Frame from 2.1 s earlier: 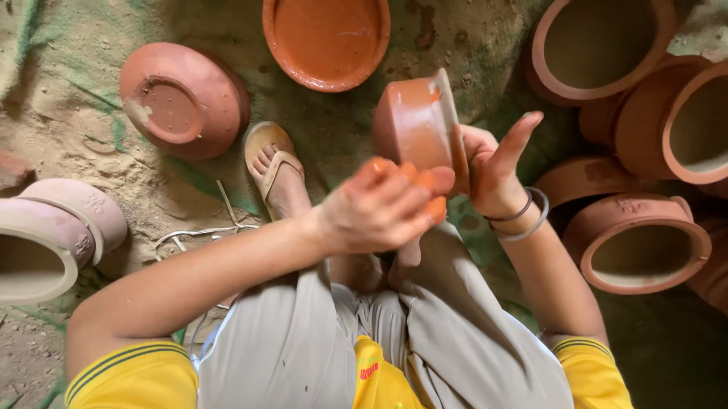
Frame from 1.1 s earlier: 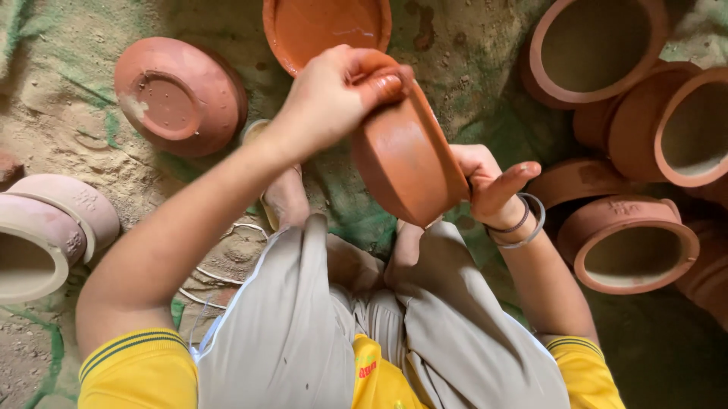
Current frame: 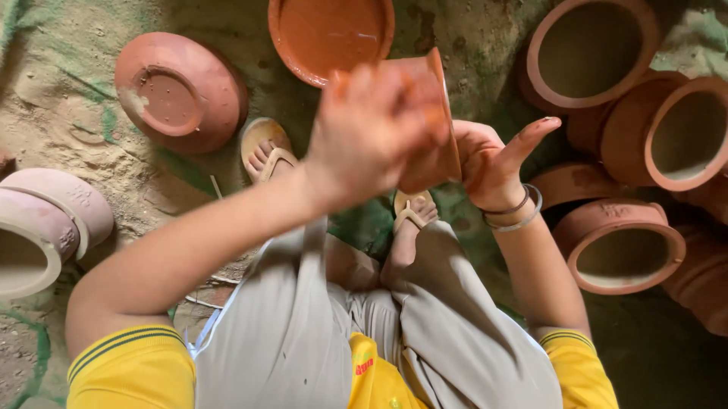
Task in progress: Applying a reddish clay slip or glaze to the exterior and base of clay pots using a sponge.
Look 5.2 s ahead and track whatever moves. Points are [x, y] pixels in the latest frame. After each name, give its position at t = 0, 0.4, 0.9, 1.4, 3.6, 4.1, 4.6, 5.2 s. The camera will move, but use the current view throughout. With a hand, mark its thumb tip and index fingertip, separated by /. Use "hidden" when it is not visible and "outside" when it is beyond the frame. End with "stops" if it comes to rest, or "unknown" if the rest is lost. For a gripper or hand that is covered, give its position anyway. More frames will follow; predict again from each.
slip-soaked reddish sponge: [419, 105] [412, 115] [327, 118] [491, 130] hidden hidden hidden [114, 212]
red-coated clay pot: [415, 127] [409, 168] [469, 132] [482, 142] [486, 142] [503, 143] [529, 129] [529, 129]
embossed clay pot: [26, 241] [26, 241] [26, 241] [26, 241] [26, 241] [26, 241] [26, 241] [34, 223]
left hand: [431, 140]/[436, 125] [410, 139]/[419, 124] [328, 113]/[338, 112] [484, 141]/[484, 132] unknown
right hand: [558, 125]/[434, 154] [526, 149]/[430, 175] [433, 186]/[457, 184] [456, 197]/[473, 173] [463, 186]/[474, 175] [500, 196]/[534, 170] [528, 126]/[544, 107] [516, 146]/[537, 122]

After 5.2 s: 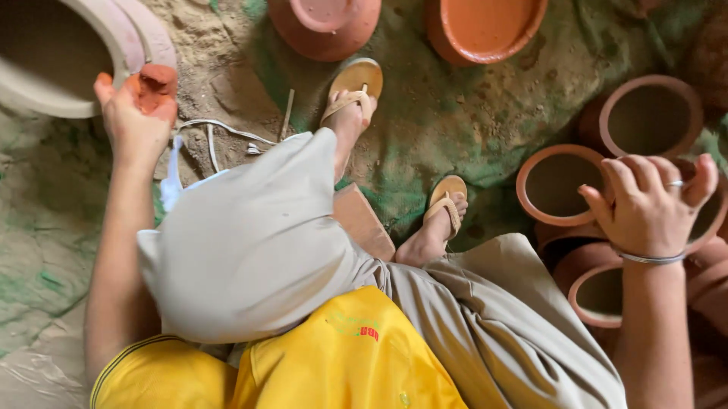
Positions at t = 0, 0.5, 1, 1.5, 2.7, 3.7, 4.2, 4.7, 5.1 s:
slip-soaked reddish sponge: [155, 89] [171, 70] [182, 58] [131, 51] [319, 152] [422, 63] [410, 64] [389, 77] [269, 32]
embossed clay pot: [59, 48] [73, 16] [141, 18] [137, 25] [286, 76] [537, 116] [548, 97] [519, 94] [431, 82]
left hand: [166, 102]/[157, 89] [183, 87]/[172, 66] [180, 63]/[169, 61] [126, 55]/[107, 66] [297, 163]/[300, 170] [417, 66]/[412, 58] [401, 77]/[411, 75] [386, 76]/[383, 57] [261, 32]/[274, 20]
right hand: [587, 187]/[615, 175] [578, 191]/[617, 178] [595, 236]/[639, 210] [681, 208]/outside [446, 179]/[435, 60] [639, 138]/[567, 133] [697, 91]/[584, 94] [604, 101]/[557, 116] [500, 46]/[460, 54]

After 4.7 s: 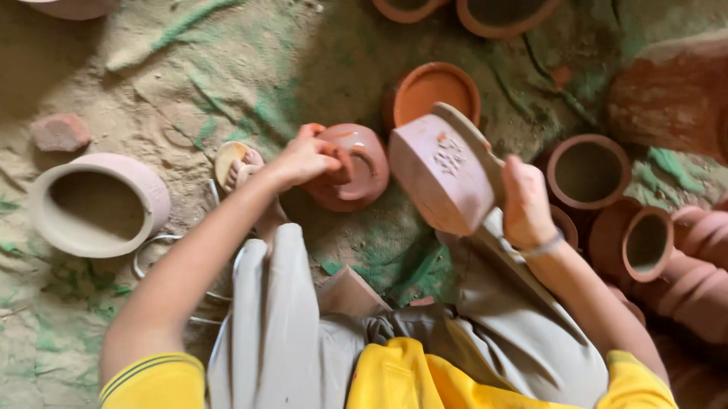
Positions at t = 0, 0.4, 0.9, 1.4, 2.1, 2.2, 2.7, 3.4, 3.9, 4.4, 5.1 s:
slip-soaked reddish sponge: [337, 162] [221, 150] [345, 56] [398, 64] [460, 74] [455, 78] [427, 65] [325, 155] [357, 164] [352, 170] [344, 180]
embossed clay pot: [446, 168] [370, 169] [375, 171] [383, 170] [373, 171] [374, 174] [379, 174] [384, 194] [389, 204] [424, 226] [401, 204]
left hand: [333, 163]/[329, 146] [213, 152]/[224, 140] [342, 77]/[364, 62] [430, 95]/[420, 77] [463, 90]/[458, 83] [445, 88]/[442, 79] [439, 85]/[435, 83] [334, 158]/[336, 133] [370, 197]/[375, 168] [410, 257]/[425, 230] [353, 202]/[350, 171]
right hand: [512, 169]/[481, 182] [420, 136]/[391, 142] [422, 142]/[394, 146] [429, 135]/[397, 147] [416, 142]/[394, 167] [415, 143]/[393, 167] [422, 142]/[396, 147] [433, 164]/[403, 162] [436, 181]/[408, 174] [439, 192]/[422, 180] [480, 197]/[448, 198]

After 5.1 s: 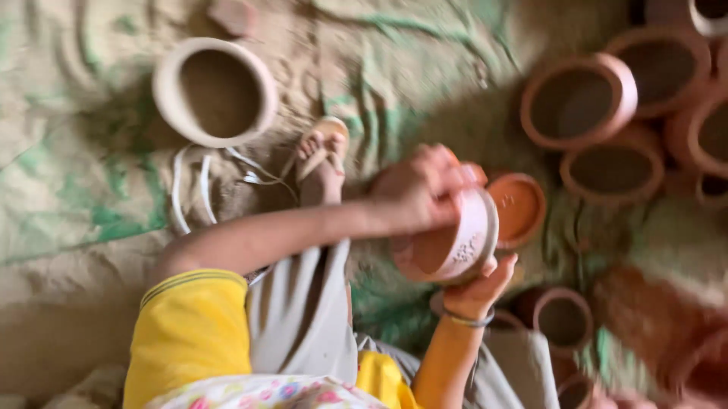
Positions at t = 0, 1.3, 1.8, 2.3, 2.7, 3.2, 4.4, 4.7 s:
slip-soaked reddish sponge: [464, 184] hidden hidden [437, 173] [471, 251] [434, 178] [422, 216] [439, 216]
embossed clay pot: [444, 231] [480, 279] [492, 257] [475, 248] [460, 240] [435, 240] [427, 243] [424, 248]
left hand: [459, 204]/[474, 181] [490, 293]/[516, 284] [504, 245]/[524, 219] [466, 162]/[477, 160] [464, 262]/[495, 243] [439, 193]/[452, 172] [431, 238]/[451, 218] [440, 236]/[457, 220]
right hand: [513, 264]/[483, 250] [496, 284]/[528, 264] [516, 239]/[531, 225] unknown

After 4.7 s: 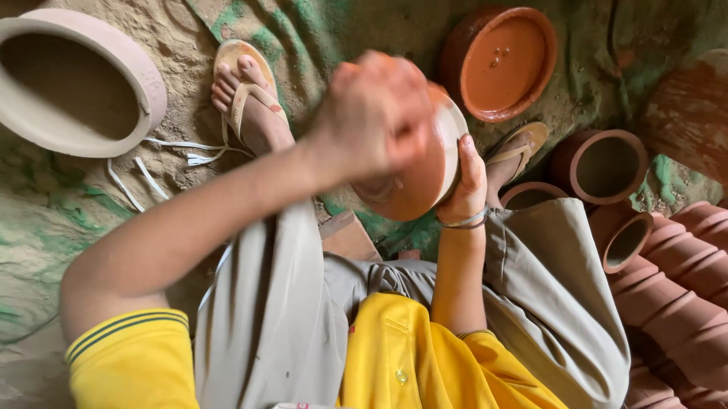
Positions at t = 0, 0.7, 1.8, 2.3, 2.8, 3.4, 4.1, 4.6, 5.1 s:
slip-soaked reddish sponge: [409, 114] [393, 135] [397, 185] [401, 175] [386, 119] [374, 94] [366, 91] [389, 123] [391, 91]
embossed clay pot: [409, 157] [427, 143] [425, 133] [424, 133] [419, 136] [421, 133] [421, 132] [423, 129] [424, 139]
left hand: [418, 140]/[434, 112] [370, 156]/[405, 130] [379, 184]/[419, 165] [382, 181]/[419, 161] [381, 136]/[403, 108] [374, 102]/[390, 104] [364, 108]/[384, 104] [378, 141]/[403, 135] [386, 107]/[392, 95]
right hand: [470, 138]/[437, 123] [495, 132]/[460, 119] [494, 127]/[457, 113] [496, 125]/[458, 113] [493, 126]/[456, 109] [494, 124]/[456, 106] [493, 123]/[455, 103] [493, 120]/[456, 103] [501, 128]/[464, 109]

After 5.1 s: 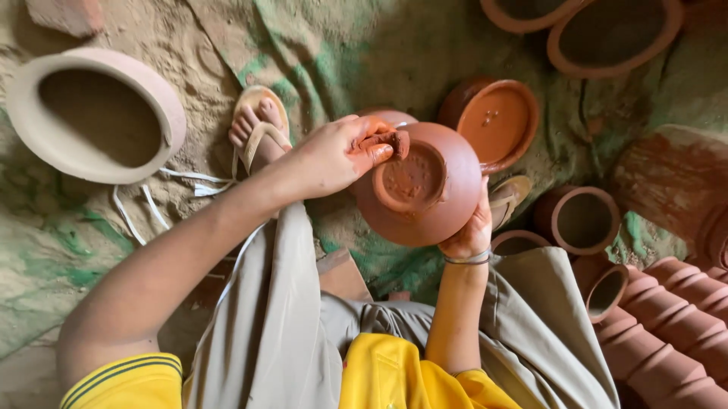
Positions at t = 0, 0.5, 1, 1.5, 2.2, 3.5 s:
slip-soaked reddish sponge: [394, 143] [431, 214] [424, 177] [389, 107] [379, 137] [323, 122]
embossed clay pot: [419, 184] [425, 186] [412, 166] [396, 182] [394, 171] [380, 149]
left hand: [388, 156]/[393, 146] [404, 211]/[437, 186] [424, 193]/[430, 189] [393, 129]/[408, 116] [377, 157]/[381, 128] [327, 145]/[323, 109]
right hand: [488, 179]/[455, 160] [492, 177]/[453, 161] [492, 188]/[414, 176] [529, 197]/[442, 224] [496, 192]/[415, 203] [356, 221]/[368, 202]

